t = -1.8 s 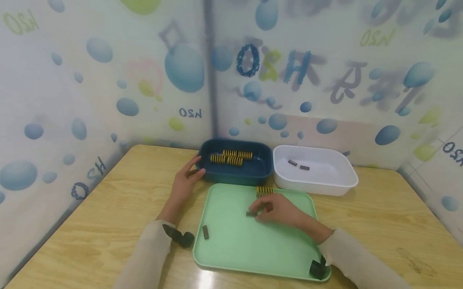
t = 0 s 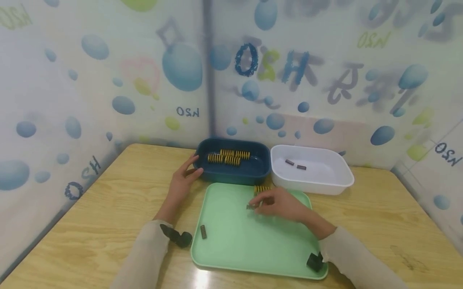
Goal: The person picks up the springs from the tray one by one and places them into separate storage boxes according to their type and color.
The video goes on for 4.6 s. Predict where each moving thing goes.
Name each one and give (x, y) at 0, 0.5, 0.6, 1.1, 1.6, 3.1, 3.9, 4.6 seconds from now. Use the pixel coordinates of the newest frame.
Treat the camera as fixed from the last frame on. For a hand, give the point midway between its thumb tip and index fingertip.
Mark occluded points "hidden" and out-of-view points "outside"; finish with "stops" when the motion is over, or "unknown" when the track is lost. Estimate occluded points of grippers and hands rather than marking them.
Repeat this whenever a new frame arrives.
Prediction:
small dark brown spring: (250, 207) (260, 196) (261, 195) (274, 177) (283, 165) (282, 162) stops
right hand: (248, 209) (255, 198) (256, 195) (268, 181) (278, 169) (280, 164) stops

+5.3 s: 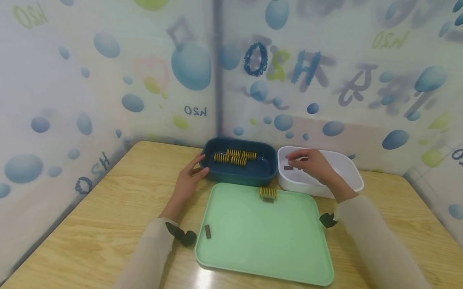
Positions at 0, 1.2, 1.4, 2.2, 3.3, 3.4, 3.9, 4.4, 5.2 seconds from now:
small dark brown spring: (208, 231) (208, 231) (208, 231) (208, 231) (211, 230) (213, 230) (217, 230) (218, 231) (214, 229)
right hand: (284, 160) (233, 203) (225, 211) (208, 228) (206, 231) (207, 231) (212, 231) stops

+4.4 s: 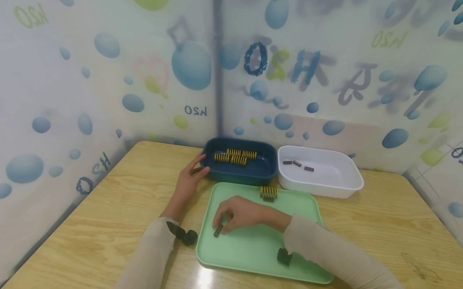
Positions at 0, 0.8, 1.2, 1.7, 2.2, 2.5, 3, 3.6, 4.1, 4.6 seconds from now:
small dark brown spring: (218, 230) (215, 228) (218, 212) (235, 191) (255, 176) (266, 168) (283, 164) (291, 166) (293, 170) (293, 170)
right hand: (214, 230) (212, 229) (215, 213) (232, 192) (250, 178) (262, 171) (279, 165) (288, 167) (290, 171) (291, 172)

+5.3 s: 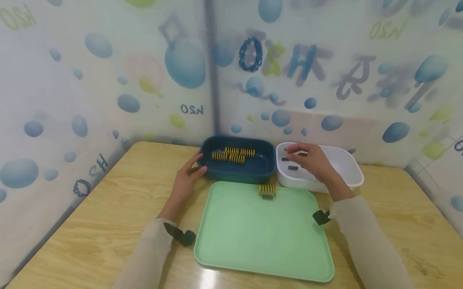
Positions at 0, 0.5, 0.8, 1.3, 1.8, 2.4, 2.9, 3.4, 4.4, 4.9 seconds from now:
large yellow spring: (267, 189) (267, 189) (267, 189) (267, 190) (269, 194) (268, 196) (267, 188) (265, 172) (249, 161) (241, 166)
right hand: (282, 154) (266, 181) (258, 190) (262, 192) (262, 196) (262, 198) (262, 190) (261, 175) (244, 162) (235, 166)

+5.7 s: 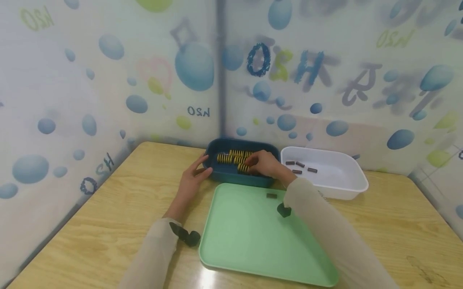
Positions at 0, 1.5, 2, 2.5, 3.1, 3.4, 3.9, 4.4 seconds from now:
small dark brown spring: (271, 196) (271, 196) (271, 196) (271, 196) (271, 196) (281, 198) (280, 198) (281, 207)
right hand: (243, 167) (252, 161) (261, 175) (268, 187) (267, 199) (269, 197) (269, 197) (267, 201)

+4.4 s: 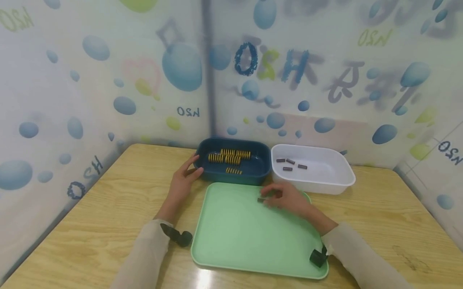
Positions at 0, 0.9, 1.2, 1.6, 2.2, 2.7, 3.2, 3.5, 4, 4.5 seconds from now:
small dark brown spring: (262, 201) (262, 202) (262, 202) (263, 202) (267, 190) (286, 174) (298, 167) (300, 166) (301, 167) (301, 170)
right hand: (258, 198) (257, 202) (257, 204) (258, 204) (263, 192) (283, 177) (295, 169) (295, 167) (297, 168) (297, 171)

